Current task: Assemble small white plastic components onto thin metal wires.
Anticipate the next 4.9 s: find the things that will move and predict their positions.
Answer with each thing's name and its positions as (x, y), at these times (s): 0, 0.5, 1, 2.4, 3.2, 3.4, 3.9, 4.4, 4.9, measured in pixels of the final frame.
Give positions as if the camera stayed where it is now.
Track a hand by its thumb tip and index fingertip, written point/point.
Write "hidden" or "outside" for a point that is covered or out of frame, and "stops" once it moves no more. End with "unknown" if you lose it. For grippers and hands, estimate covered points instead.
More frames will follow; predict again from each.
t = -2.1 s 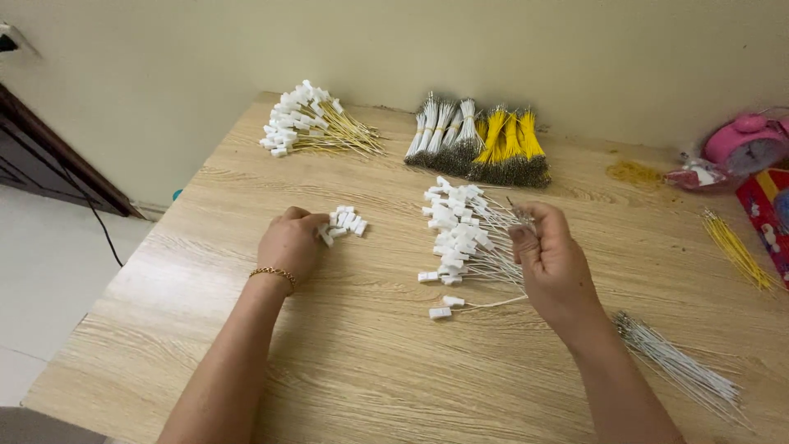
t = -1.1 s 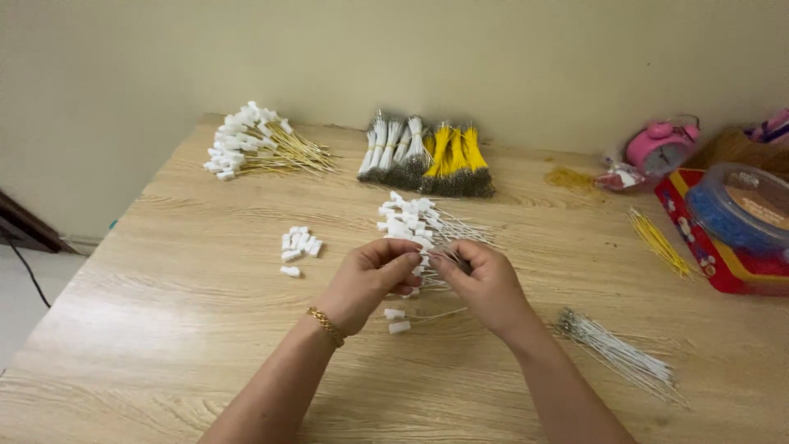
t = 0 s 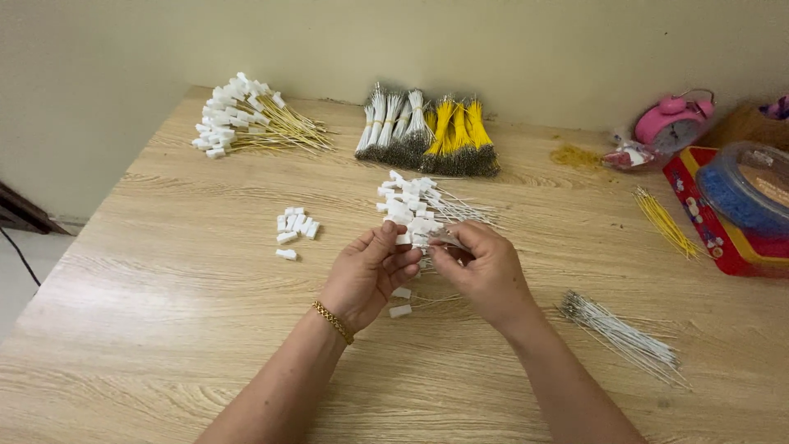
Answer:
small bunch of thin white wires: (451, 241) (439, 251) (441, 253) (466, 234) (509, 216) (473, 229) (450, 242) (450, 243) (440, 245)
white plastic connector: (286, 254) (286, 254) (286, 254) (286, 254) (390, 241) (415, 238) stops
left hand: (383, 224)/(401, 232) (397, 232)/(404, 244) (404, 233)/(408, 246) (402, 255)/(402, 242) (473, 295)/(465, 286) (408, 233)/(413, 227) (404, 237)/(407, 238) (403, 236)/(411, 238) (404, 238)/(402, 244)
right hand: (429, 253)/(433, 249) (424, 258)/(423, 251) (424, 259)/(425, 252) (449, 242)/(453, 248) (476, 220)/(475, 222) (453, 241)/(450, 245) (441, 252)/(437, 259) (439, 253)/(437, 259) (430, 255)/(430, 257)

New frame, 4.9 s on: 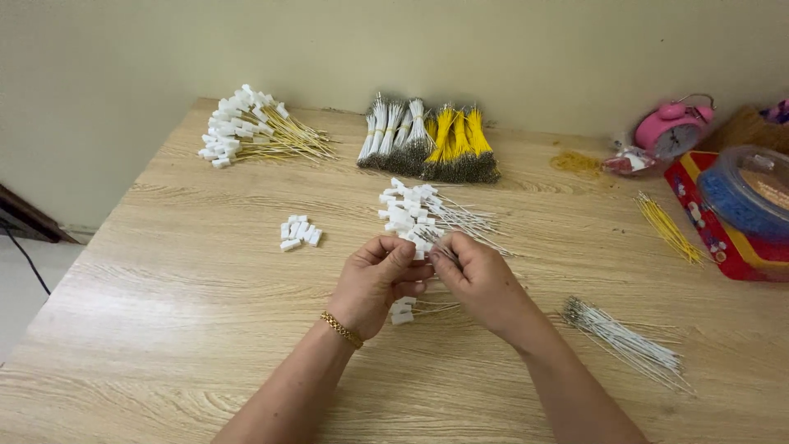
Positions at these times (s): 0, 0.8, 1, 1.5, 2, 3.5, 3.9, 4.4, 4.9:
small bunch of thin white wires: (445, 252) (451, 236) (473, 222) (458, 248) (456, 249) (450, 252) (444, 262) (438, 264) (451, 258)
white plastic connector: (290, 244) (284, 241) (283, 241) (424, 247) (425, 251) (415, 250) stops
left hand: (409, 245)/(407, 251) (287, 251)/(278, 241) (284, 252)/(283, 242) (421, 254)/(418, 237) (418, 249)/(421, 243) (405, 246)/(403, 238) (408, 249)/(405, 242) stops
right hand: (435, 262)/(434, 264) (454, 247)/(440, 250) (464, 231)/(460, 224) (439, 256)/(444, 259) (437, 255)/(435, 253) (439, 264)/(434, 260) (439, 274)/(432, 262) (441, 269)/(433, 258) (445, 269)/(441, 260)

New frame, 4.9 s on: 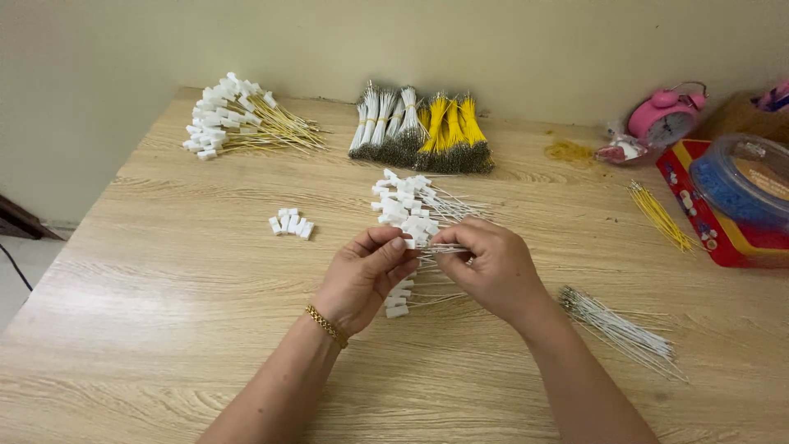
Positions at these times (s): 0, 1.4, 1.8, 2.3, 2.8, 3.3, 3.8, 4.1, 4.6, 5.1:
small bunch of thin white wires: (444, 248) (432, 238) (452, 219) (448, 231) (447, 233) (449, 233) (445, 240) (442, 239) stops
white plastic connector: hidden hidden (291, 211) (380, 215) (417, 235) (416, 237) (400, 228) (403, 229) (408, 231) (410, 234)
left hand: (400, 239)/(398, 235) (312, 220)/(308, 206) (308, 236)/(309, 222) (380, 226)/(383, 207) (411, 232)/(415, 229) (409, 231)/(414, 237) (393, 226)/(396, 215) (394, 228)/(397, 216) (400, 231)/(399, 222) (405, 231)/(402, 225)
right hand: (438, 258)/(434, 249) (436, 248)/(424, 246) (457, 227)/(444, 219) (433, 239)/(429, 240) (433, 239)/(425, 234) (430, 246)/(426, 235) (430, 246)/(428, 248) (426, 249)/(432, 254) (430, 245)/(431, 250) (433, 247)/(428, 243)

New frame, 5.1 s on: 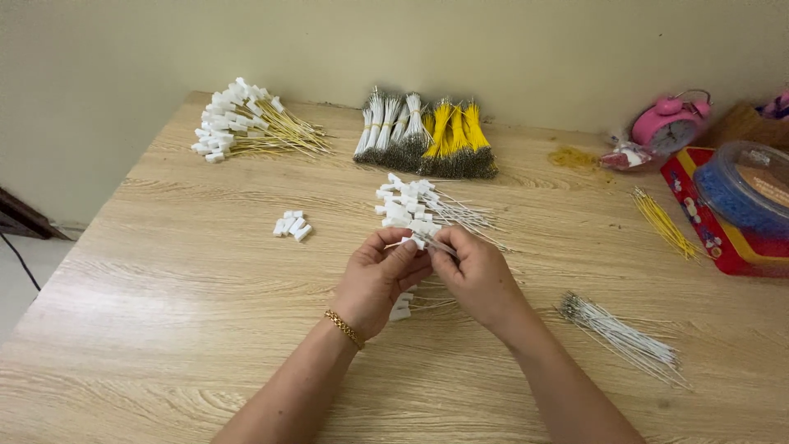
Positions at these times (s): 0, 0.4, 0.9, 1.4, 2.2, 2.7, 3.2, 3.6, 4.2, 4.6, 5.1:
small bunch of thin white wires: (441, 247) (441, 248) (453, 224) (459, 237) (447, 248) (451, 248) (444, 249) (438, 248) (440, 251) (432, 253) (434, 247)
white plastic connector: hidden hidden hidden (394, 237) (409, 249) (411, 246) (417, 246) (412, 244) (414, 247) (410, 250) (422, 273)
left hand: (409, 241)/(406, 234) (412, 243)/(408, 232) (304, 233)/(309, 232) (403, 249)/(400, 223) (417, 255)/(413, 238) (406, 248)/(407, 236) (409, 246)/(412, 236) (404, 248)/(405, 236) (403, 246)/(406, 238) (408, 248)/(411, 239) (384, 239)/(379, 225)
right hand: (437, 257)/(432, 253) (439, 259)/(430, 258) (450, 233)/(441, 227) (439, 247)/(433, 242) (428, 260)/(429, 250) (439, 254)/(432, 249) (435, 260)/(430, 252) (429, 261)/(424, 253) (436, 256)/(435, 250) (430, 260)/(431, 255) (435, 257)/(425, 254)

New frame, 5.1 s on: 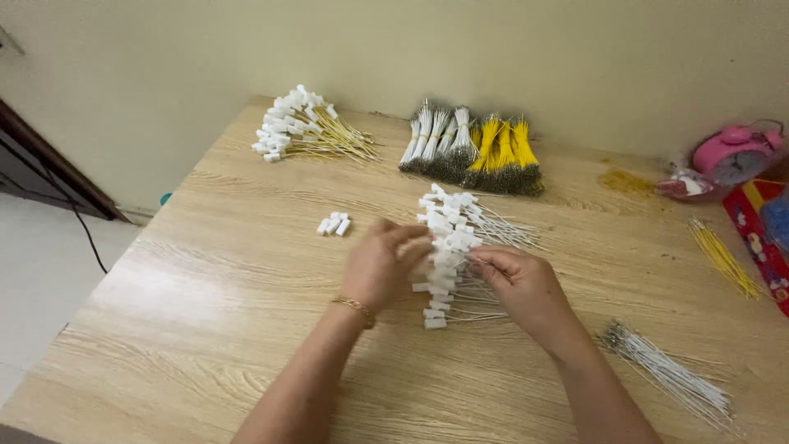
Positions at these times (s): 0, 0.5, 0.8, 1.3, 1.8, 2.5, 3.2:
small bunch of thin white wires: (481, 260) (503, 250) (476, 283) (466, 286) (477, 300) (497, 267) (491, 266)
white plastic connector: (465, 285) (476, 309) (476, 309) (476, 309) (470, 294) (462, 271) (461, 280)
white plastic connector: hidden hidden hidden (413, 237) (408, 235) (441, 257) (457, 265)
left hand: (429, 249)/(425, 235) (347, 236)/(345, 233) (369, 216)/(368, 206) (419, 237)/(420, 228) (413, 235)/(412, 227) (438, 253)/(438, 247) (452, 268)/(457, 270)
right hand: (481, 270)/(471, 267) (500, 259)/(495, 245) (491, 301)/(472, 291) (467, 292)/(469, 285) (467, 331)/(477, 310) (484, 276)/(479, 266) (476, 272)/(474, 267)

